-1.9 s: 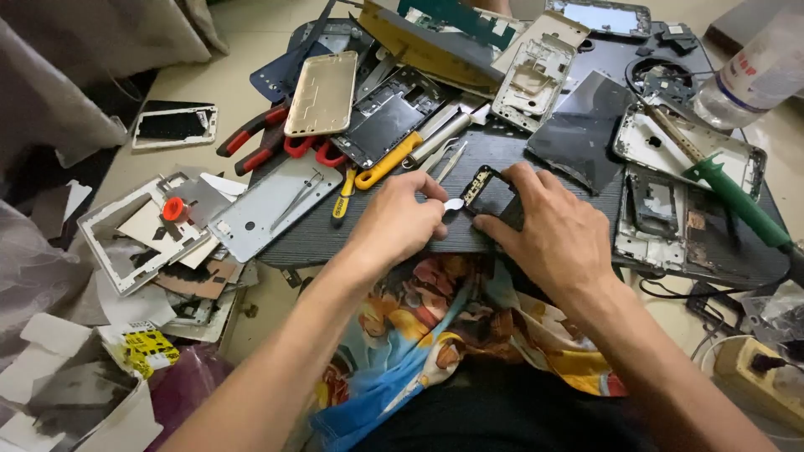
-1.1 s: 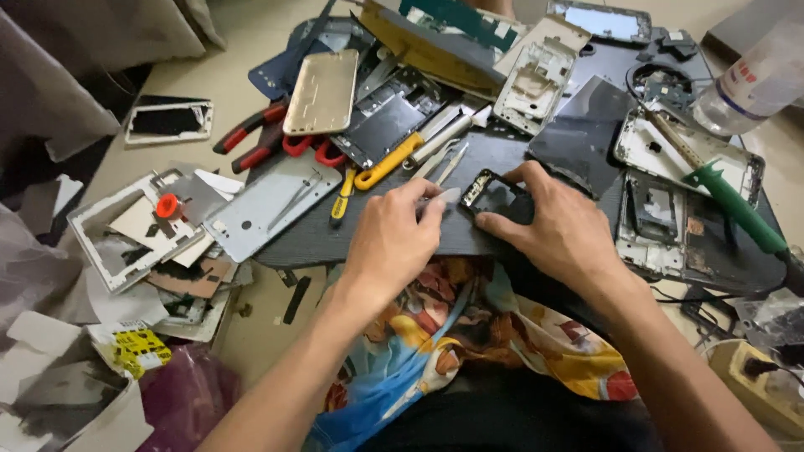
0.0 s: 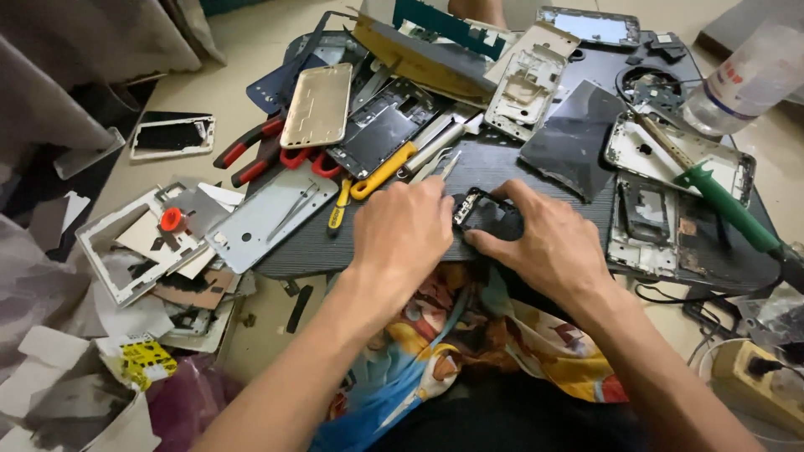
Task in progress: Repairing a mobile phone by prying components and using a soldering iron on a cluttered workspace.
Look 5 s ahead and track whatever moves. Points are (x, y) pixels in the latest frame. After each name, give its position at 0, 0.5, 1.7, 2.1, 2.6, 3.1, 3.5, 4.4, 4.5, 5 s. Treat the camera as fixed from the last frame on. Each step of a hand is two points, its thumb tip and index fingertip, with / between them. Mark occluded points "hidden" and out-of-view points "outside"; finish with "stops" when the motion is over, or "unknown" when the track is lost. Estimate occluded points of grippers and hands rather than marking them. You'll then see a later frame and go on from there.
wide silver tweezers: hidden (435, 204) (444, 210) (434, 222) (434, 222) hidden hidden hidden hidden hidden
curved metal tweezers: (428, 167) (428, 167) (428, 167) (428, 167) (432, 194) (438, 217) (448, 212) (456, 205) stops
left hand: (446, 200)/(431, 205) (440, 193)/(433, 206) (436, 212)/(432, 207) (408, 182)/(412, 167) (405, 203)/(407, 179) (424, 227)/(441, 214) (437, 227)/(438, 226) (446, 225)/(447, 227) (455, 225)/(456, 231) (444, 213)/(449, 228)
right hand: (477, 236)/(497, 199) (468, 240)/(499, 199) (471, 229)/(476, 176) (460, 225)/(476, 178) (456, 230)/(476, 179) (461, 224)/(493, 183) (465, 225)/(496, 183) (474, 229)/(498, 183) (477, 222)/(497, 185) (462, 226)/(496, 183)

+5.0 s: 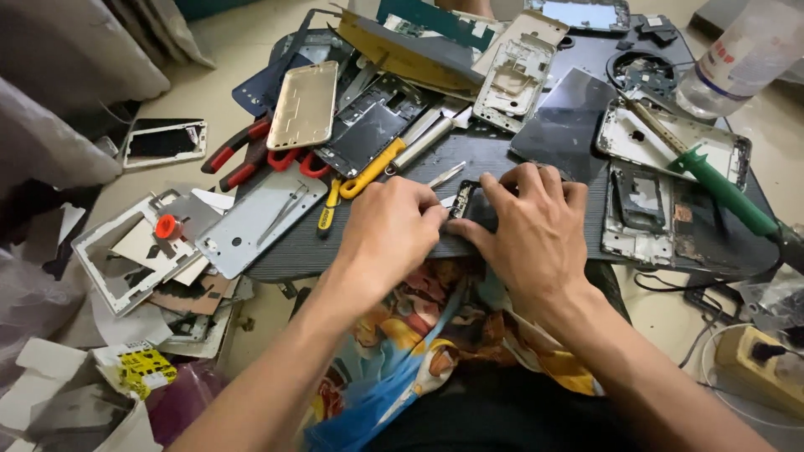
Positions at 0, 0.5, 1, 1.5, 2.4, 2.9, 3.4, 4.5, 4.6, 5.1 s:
left hand: (435, 212)/(441, 226) (442, 229)/(442, 221) (445, 221)/(445, 228) (442, 215)/(440, 223) (436, 214)/(439, 221) (436, 215)/(433, 220) (430, 215)/(435, 215) (435, 217)/(438, 225) (435, 215)/(438, 224) (443, 224)/(441, 212)
right hand: (455, 224)/(487, 179) (472, 229)/(489, 181) (468, 226)/(490, 183) (464, 226)/(489, 185) (455, 223)/(487, 185) (461, 228)/(486, 183) (454, 223)/(486, 181) (450, 224)/(483, 179) (449, 223)/(482, 178) (462, 211)/(465, 201)

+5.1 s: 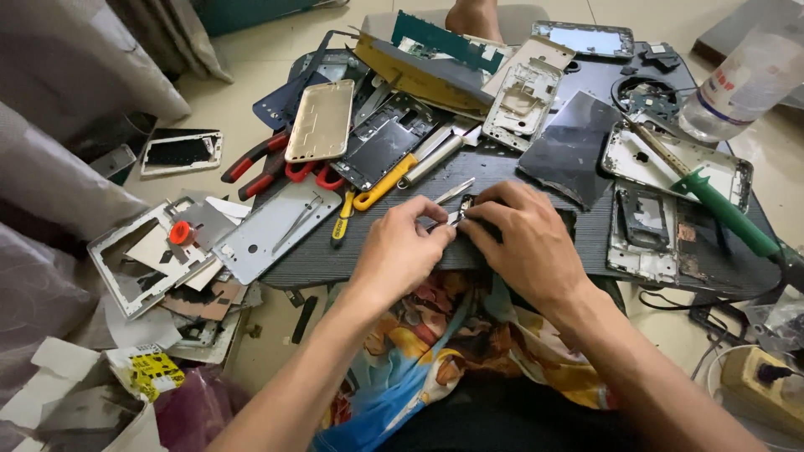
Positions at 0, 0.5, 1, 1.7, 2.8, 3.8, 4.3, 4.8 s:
small metallic phone component: (464, 210) (464, 212) (478, 183) (467, 163) stops
left hand: (448, 235)/(446, 225) (443, 234)/(451, 234) (444, 233)/(450, 234) (430, 230)/(439, 221) (451, 253)/(454, 240) (451, 252)/(460, 239) (454, 240)/(452, 227) (452, 213)/(452, 203)
right hand: (467, 223)/(470, 215) (475, 199)/(488, 207) (497, 176)/(500, 186) (476, 224)/(491, 184) (475, 240)/(491, 204) (473, 237)/(490, 197) (470, 240)/(485, 188) (486, 214)/(482, 204)

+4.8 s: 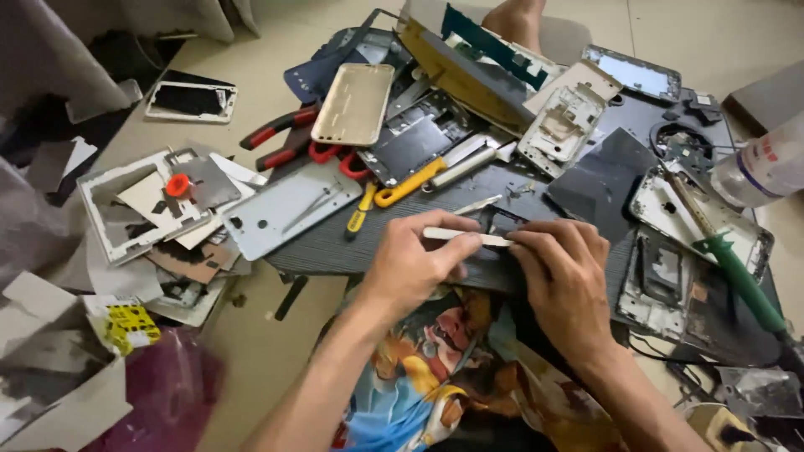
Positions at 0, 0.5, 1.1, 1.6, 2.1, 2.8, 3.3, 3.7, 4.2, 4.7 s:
curved metal tweezers: (462, 236) (468, 229) (299, 87) (291, 90) (308, 112) (463, 232) (463, 234) (464, 235) (462, 237) (453, 238)
left hand: (477, 242)/(476, 229) (497, 239)/(487, 223) (319, 88)/(311, 77) (307, 94)/(305, 84) (328, 114)/(326, 108) (480, 236)/(470, 224) (485, 241)/(473, 225) (485, 242)/(473, 227) (491, 239)/(472, 220) (475, 232)/(470, 230)
right hand: (510, 244)/(506, 233) (513, 234)/(511, 221) (488, 261)/(514, 225) (474, 284)/(501, 246) (499, 265)/(516, 238) (533, 243)/(527, 221) (529, 238)/(529, 220) (526, 244)/(526, 221) (521, 237)/(513, 224) (523, 234)/(537, 211)

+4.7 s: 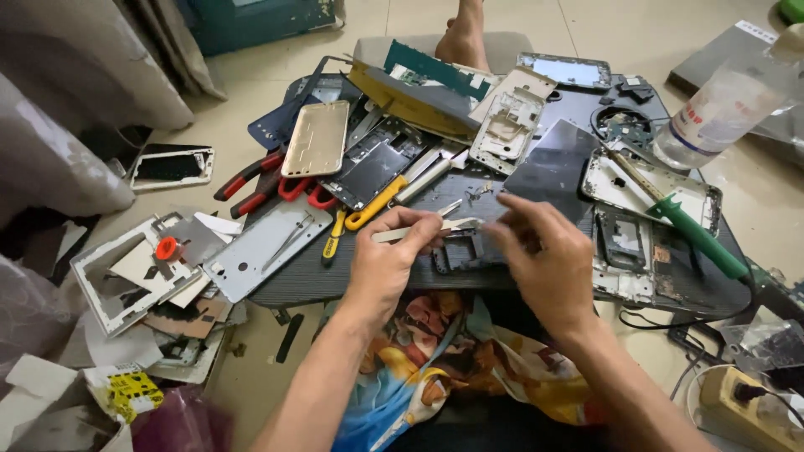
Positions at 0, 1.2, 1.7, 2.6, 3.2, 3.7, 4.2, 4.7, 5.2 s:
curved metal tweezers: (423, 230) (413, 222) (421, 229) (424, 233) (424, 230) (424, 232) (425, 232) (421, 232) (408, 252)
clear plastic squeeze bottle: (716, 113) (582, 214) (586, 215) (587, 217) (593, 198) (741, 107) (727, 109) (718, 110) (718, 110)
left hand: (442, 221)/(439, 222) (422, 218)/(422, 215) (433, 224)/(433, 225) (436, 230)/(437, 228) (435, 225)/(437, 227) (436, 227)/(436, 228) (436, 227)/(438, 228) (433, 228)/(434, 230) (424, 243)/(424, 247)
right hand: (486, 220)/(497, 198) (562, 246)/(574, 174) (579, 244)/(564, 182) (603, 242)/(558, 189) (569, 229)/(598, 156) (701, 108)/(792, 85) (695, 111)/(783, 90) (657, 122)/(730, 96) (441, 269)/(460, 208)

